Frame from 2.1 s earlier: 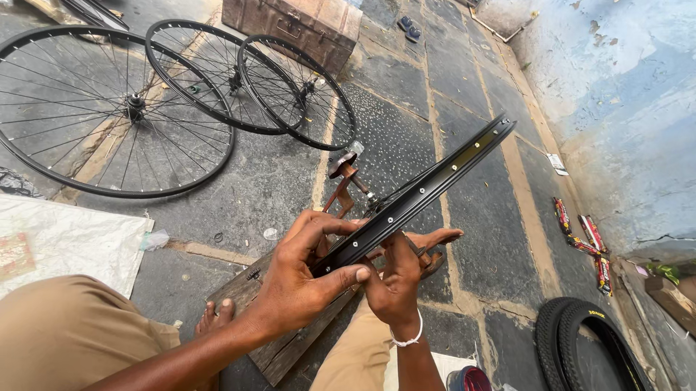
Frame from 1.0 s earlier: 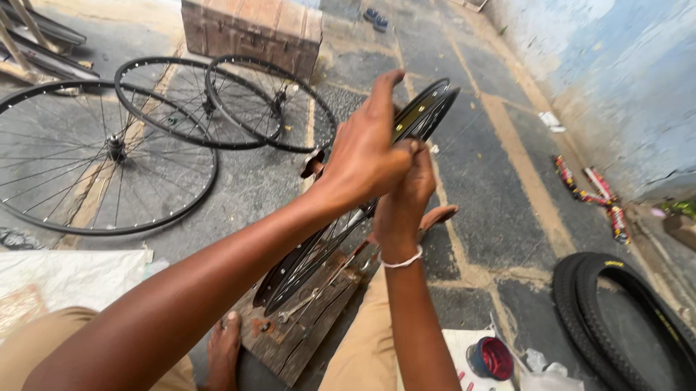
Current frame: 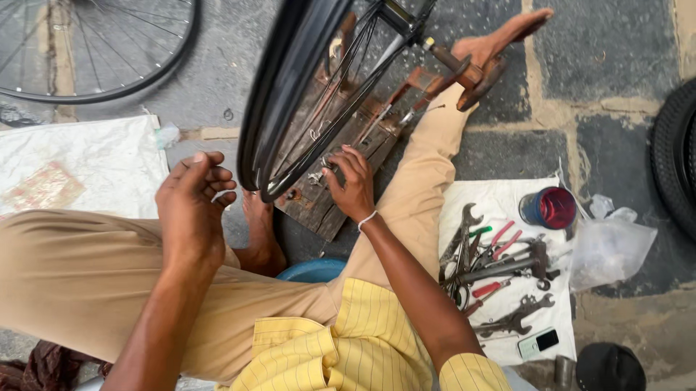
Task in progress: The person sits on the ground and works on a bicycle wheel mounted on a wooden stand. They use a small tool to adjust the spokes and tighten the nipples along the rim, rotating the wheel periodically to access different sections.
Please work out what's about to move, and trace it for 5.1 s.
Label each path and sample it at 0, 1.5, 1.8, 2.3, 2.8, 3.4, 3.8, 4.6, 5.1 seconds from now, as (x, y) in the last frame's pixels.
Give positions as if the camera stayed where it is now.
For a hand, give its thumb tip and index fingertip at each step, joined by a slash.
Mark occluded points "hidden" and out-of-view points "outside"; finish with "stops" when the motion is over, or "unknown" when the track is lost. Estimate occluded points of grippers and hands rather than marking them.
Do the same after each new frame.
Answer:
black spoked bicycle wheel: (332, 71) (330, 84) (334, 82) (409, 86) (388, 93) (350, 95) (444, 32) outside outside
left hand: (201, 154)/(216, 158) (279, 196)/(265, 160) (292, 189)/(276, 173) (278, 131)/(252, 123) (292, 108)/(277, 70) (281, 195)/(265, 179) (298, 198)/(277, 148) (313, 177)/(272, 91) (302, 187)/(296, 75)
right hand: (328, 169)/(333, 159) (327, 164)/(331, 156) (328, 164)/(331, 157) (328, 163)/(332, 156) (327, 162)/(331, 155) (328, 165)/(332, 159) (337, 172)/(351, 153) (288, 132)/(333, 71) (322, 132)/(337, 98)

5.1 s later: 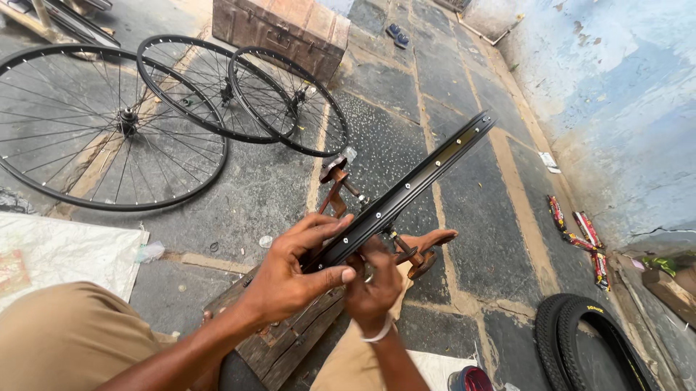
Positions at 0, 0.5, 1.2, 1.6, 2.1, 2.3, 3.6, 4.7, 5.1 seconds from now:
black spoked bicycle wheel: (397, 195) (399, 193) (399, 193) (399, 191) (398, 196) (381, 215) (304, 235) (294, 239) (297, 239)
left hand: (349, 275)/(350, 220) (352, 268)/(330, 232) (351, 274)/(337, 224) (347, 271)/(337, 234) (363, 245)/(353, 206) (390, 215)/(376, 168) (240, 295)/(240, 305) (234, 310)/(230, 282) (269, 318)/(256, 294)
right hand: (347, 253)/(360, 236) (348, 238)/(346, 212) (360, 243)/(366, 217) (348, 250)/(345, 220) (359, 226)/(358, 210) (389, 211)/(391, 201) (295, 294)/(299, 289) stops

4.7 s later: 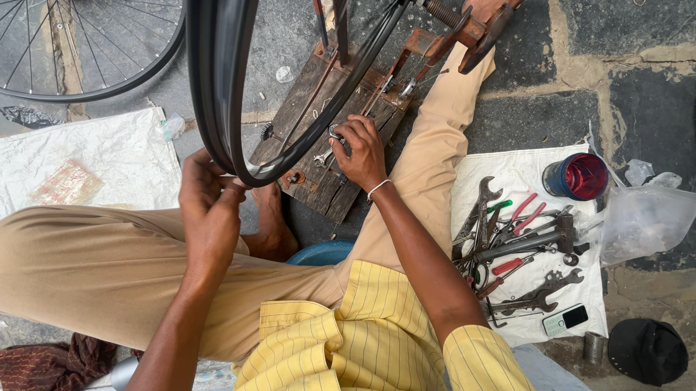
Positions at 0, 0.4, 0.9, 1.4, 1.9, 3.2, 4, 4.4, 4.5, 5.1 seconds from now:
black spoked bicycle wheel: (285, 71) (284, 70) (281, 68) (351, 41) (278, 63) outside outside outside stops
small round metal spoke key: (336, 133) (337, 132) (339, 136) (340, 135) (337, 134) hidden hidden (393, 115) (381, 132) (372, 152)
left hand: (241, 180)/(225, 151) (280, 182)/(258, 157) (262, 176)/(248, 169) outside (280, 181)/(261, 165) (271, 121)/(228, 50) (338, 30)/outside (156, 110)/(191, 99) (135, 105)/(177, 112) (305, 119)/(303, 120)
right hand: (334, 139)/(337, 131) (334, 139)/(337, 130) (335, 139)/(338, 132) (338, 138)/(340, 131) (333, 140)/(337, 133) (274, 101)/(275, 29) outside (392, 122)/(397, 117) (380, 142)/(385, 139) (373, 159)/(377, 159)

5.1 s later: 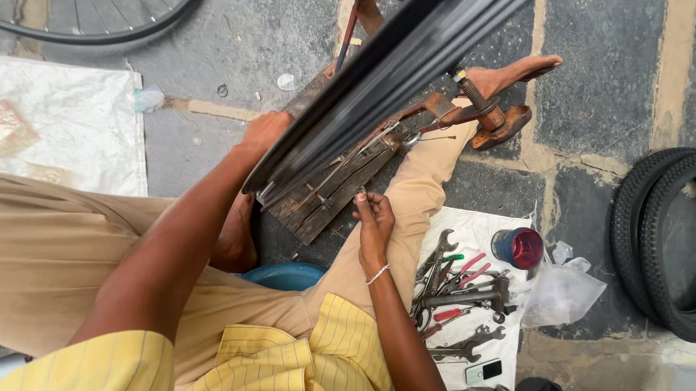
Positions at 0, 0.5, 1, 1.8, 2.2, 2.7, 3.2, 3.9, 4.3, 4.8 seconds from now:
black spoked bicycle wheel: (386, 87) (386, 87) (386, 87) (386, 87) (386, 87) (348, 101) (341, 107) (363, 120) (442, 122) (344, 112)
small round metal spoke key: (361, 191) hidden hidden hidden (341, 157) (340, 154) (339, 155) (338, 157) (341, 161) (340, 152)
left hand: (296, 136)/(291, 135) (326, 142)/(300, 149) (324, 143)/(300, 151) (327, 89)/(321, 90) (239, 125)/(242, 117) (239, 173)/(239, 167) (289, 203)/(269, 170) (279, 198)/(263, 190) (407, 102)/(399, 70) (290, 202)/(274, 185)
right hand: (361, 198)/(363, 198) (362, 201)/(362, 195) (357, 199)/(361, 199) (346, 168)/(349, 161) (336, 161)/(342, 153) stops

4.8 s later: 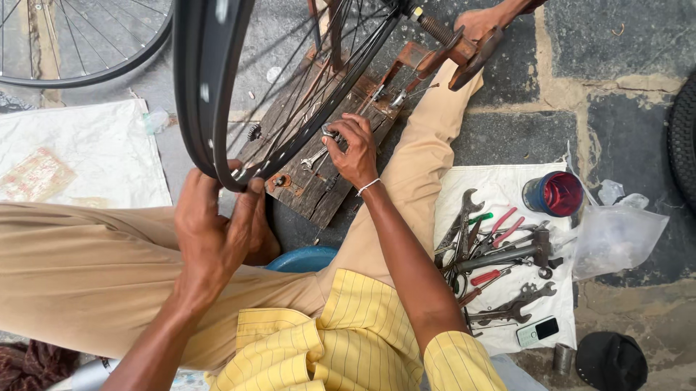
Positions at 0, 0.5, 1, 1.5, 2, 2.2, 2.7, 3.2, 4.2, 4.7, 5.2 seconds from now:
black spoked bicycle wheel: (277, 76) (316, 68) (283, 84) (304, 61) outside outside outside outside (329, 33) stops
small round metal spoke key: (329, 130) (331, 134) (329, 134) (325, 145) hidden hidden hidden hidden (377, 174) hidden hidden
left hand: (256, 179)/(237, 164) (281, 16)/outside (263, 189)/(248, 177) (217, 208)/(188, 175) (283, 184)/(232, 98) (296, 163)/(258, 79) (292, 154)/(265, 52) unknown
right hand: (327, 138)/(330, 131) (329, 139)/(332, 131) (328, 142)/(331, 134) (317, 151)/(325, 143) (287, 155)/(280, 88) (290, 117)/(271, 47) (285, 126)/(313, 74) outside (378, 178)/(380, 176) stops

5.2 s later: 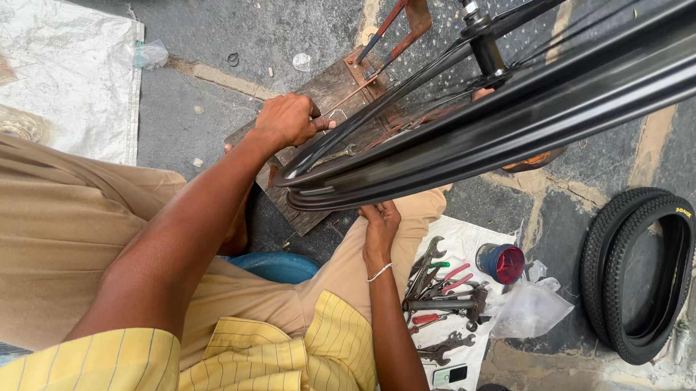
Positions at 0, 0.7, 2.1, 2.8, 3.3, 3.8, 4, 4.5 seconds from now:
black spoked bicycle wheel: (484, 103) (484, 103) (500, 116) hidden (471, 117) (612, 178) (612, 178) (661, 190)
small round metal spoke key: hidden hidden (291, 239) (302, 251) (299, 212) (375, 202) (386, 198) (579, 177)
left hand: (337, 129)/(313, 126) (335, 131)/(312, 129) (334, 134)/(312, 127) (328, 131)/(309, 128) (317, 128)/(311, 125) (358, 13)/(339, 26) outside (533, 277)/(558, 155)
right hand: (364, 198)/(365, 195) (360, 198)/(363, 191) (273, 211)/(295, 230) (281, 218)/(314, 249) (291, 192)/(303, 184) (367, 211)/(373, 197) (380, 222)/(417, 189) (549, 181)/(582, 147)

